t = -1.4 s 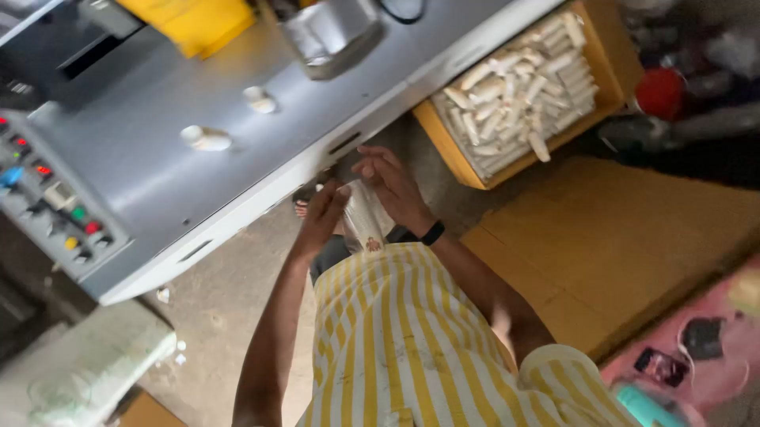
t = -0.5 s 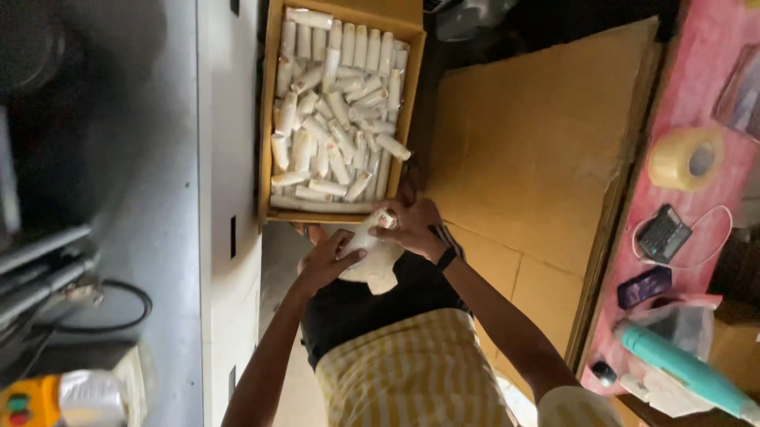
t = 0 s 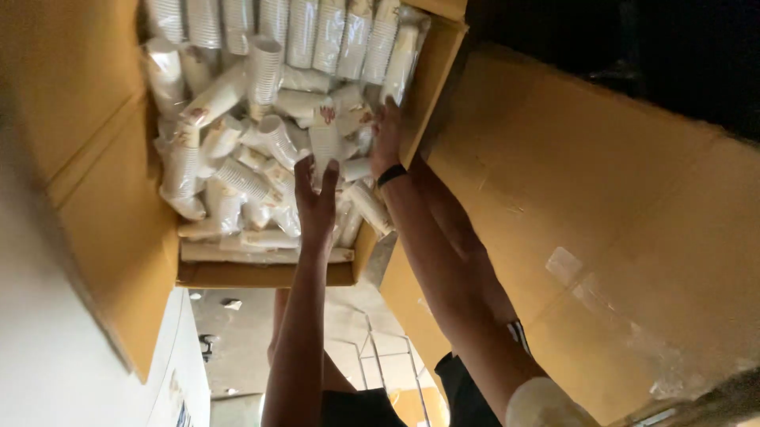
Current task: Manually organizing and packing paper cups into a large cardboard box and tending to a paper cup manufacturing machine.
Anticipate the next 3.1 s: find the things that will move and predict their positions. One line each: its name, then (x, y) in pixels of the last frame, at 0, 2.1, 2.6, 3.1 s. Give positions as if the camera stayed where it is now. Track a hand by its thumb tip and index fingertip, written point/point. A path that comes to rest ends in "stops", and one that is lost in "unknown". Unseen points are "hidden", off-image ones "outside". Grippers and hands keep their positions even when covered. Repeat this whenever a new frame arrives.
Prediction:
wrapped stack of paper cups: hidden hidden (392, 73) (352, 10)
left hand: (333, 166)/(321, 154) (236, 27)/(210, 15) (320, 30)/outside (258, 45)/(236, 12)
right hand: (391, 104)/(383, 101) (299, 125)/(301, 89) (389, 103)/(399, 71) (353, 27)/outside

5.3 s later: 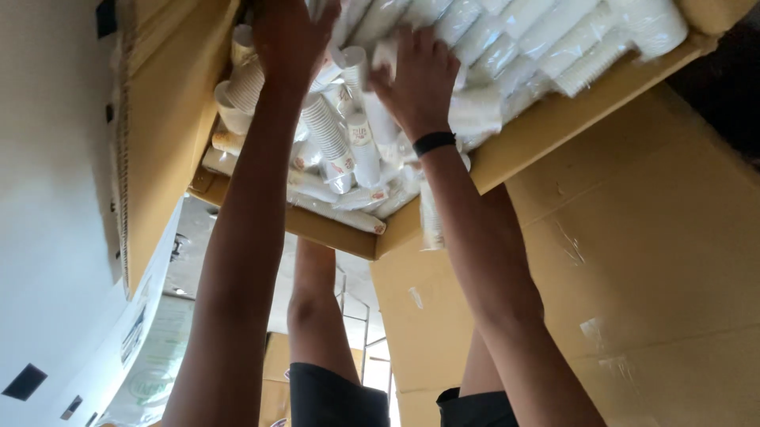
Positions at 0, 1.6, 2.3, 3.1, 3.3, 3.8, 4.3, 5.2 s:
pair of wrapped paper cup stacks: hidden (467, 109) (455, 125) (417, 113) (442, 59) (432, 57) hidden hidden
wrapped stack of paper cups: hidden hidden hidden (356, 56) (381, 35) (383, 40) hidden hidden
left hand: (337, 12)/outside (309, 1)/(314, 9) (350, 77)/(323, 25) (346, 90)/(323, 37) (391, 60)/(348, 8) (368, 53)/(356, 42) (359, 49)/(342, 49) (466, 106)/(446, 59)
right hand: (377, 65)/(402, 30) outside (465, 133)/(443, 114) (394, 130)/(424, 95) (416, 79)/(447, 57) (430, 37)/(442, 22) (444, 55)/(481, 40) (460, 107)/(496, 99)

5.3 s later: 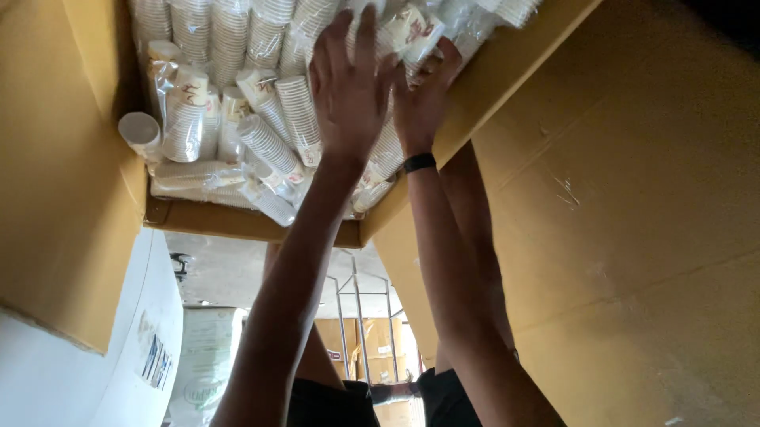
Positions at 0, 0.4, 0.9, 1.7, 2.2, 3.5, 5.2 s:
left hand: (394, 64)/(352, 20) (376, 47)/(369, 71) (336, 23)/(331, 32) (413, 79)/(415, 83) (320, 90)/(326, 66) (480, 33)/outside unknown
right hand: (398, 59)/(439, 36) (417, 35)/(449, 8) (381, 132)/(433, 102) (429, 121)/(464, 97) (418, 144)/(426, 126) (438, 113)/(421, 98) (230, 119)/(258, 66)

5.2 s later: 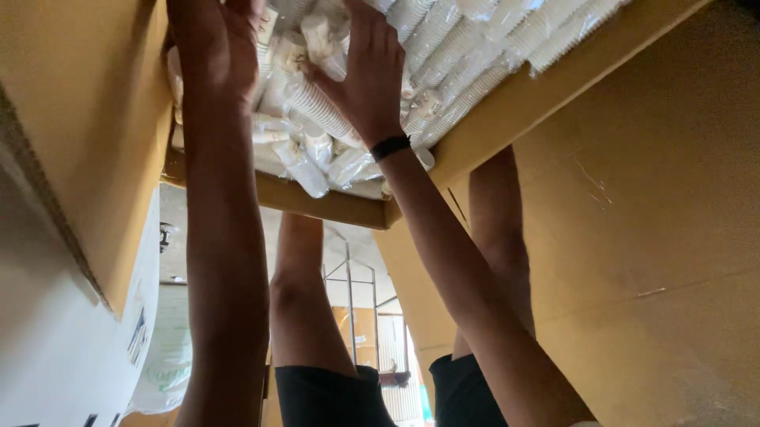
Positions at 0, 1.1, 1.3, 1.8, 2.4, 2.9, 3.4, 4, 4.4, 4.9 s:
wrapped stack of paper cups: hidden (483, 88) (483, 88) (483, 88) (483, 88) (500, 91) (473, 128) (468, 140) (485, 121) (502, 115)
wrapped stack of paper cups: hidden (349, 101) (349, 101) (349, 101) (349, 101) (415, 141) (438, 135) (487, 103) (530, 62) (520, 63)
right hand: (306, 64)/(351, 8) (386, 32)/(410, 18) (370, 58)/(432, 36) (367, 38)/(393, 18) (392, 32)/(432, 10) (444, 73)/(465, 40) (443, 140)/(475, 116) (438, 147)/(468, 136) (471, 148)/(465, 138) (493, 139)/(463, 138)

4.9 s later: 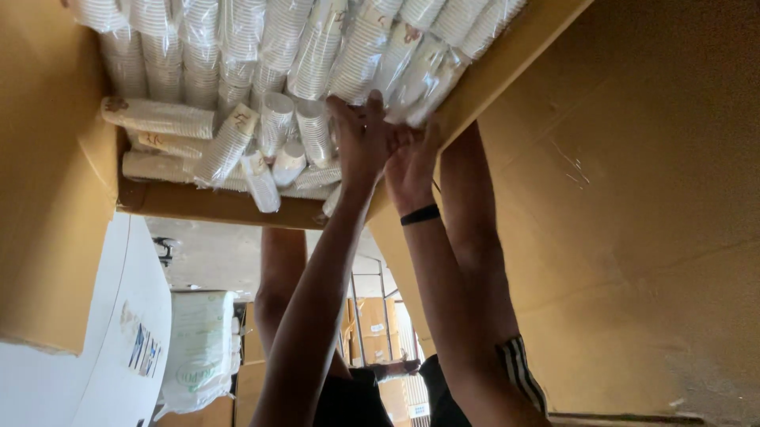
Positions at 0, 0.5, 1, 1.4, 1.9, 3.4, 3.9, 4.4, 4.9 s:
wrapped stack of paper cups: (435, 91) (437, 76) hidden hidden hidden hidden hidden hidden hidden
wrapped stack of paper cups: (158, 117) (158, 117) (158, 117) (158, 117) (158, 117) (176, 108) hidden hidden hidden
wrapped stack of paper cups: hidden hidden hidden hidden hidden hidden (223, 149) (223, 149) (245, 150)
left hand: (372, 93)/(349, 101) (305, 60)/(311, 76) (203, 71)/(221, 70) (229, 142)/(175, 112) (197, 176)/(179, 174) (178, 126)/(113, 114) (145, 98)/(134, 83) (151, 104)/(170, 94) (233, 144)/(169, 132)
right hand: (433, 117)/(404, 119) (435, 108)/(396, 102) (393, 100)/(355, 97) (282, 149)/(293, 114) (199, 102)/(159, 104) (226, 123)/(264, 90) (218, 98)/(249, 63) (235, 96)/(272, 56) (276, 161)/(267, 128)

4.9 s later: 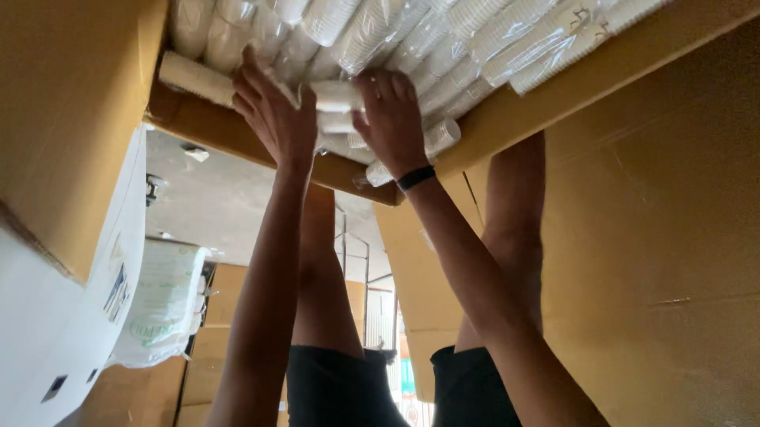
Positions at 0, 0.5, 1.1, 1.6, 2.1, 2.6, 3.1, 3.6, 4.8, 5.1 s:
wrapped stack of paper cups: (338, 95) (393, 164) (450, 132) (491, 86) hidden hidden hidden hidden hidden hidden
wrapped stack of paper cups: (413, 152) (413, 152) (413, 152) (413, 152) (446, 138) (515, 158) (634, 52) (421, 171) hidden hidden
left hand: (308, 87)/(246, 54) (359, 129)/(361, 93) (405, 120)/(363, 75) (406, 86)/(380, 81) (420, 148)/(397, 118) (427, 191)/(410, 161) (472, 141)/(433, 130) (385, 141)/(391, 134) outside/(189, 412) outside/(200, 409)
right hand: (354, 117)/(361, 76) (382, 185)/(404, 159) (429, 143)/(448, 127) (448, 105)/(471, 72) (454, 127)/(489, 102) (529, 177)/(544, 143) (588, 86)/(667, 46) (431, 158)/(451, 120) outside outside

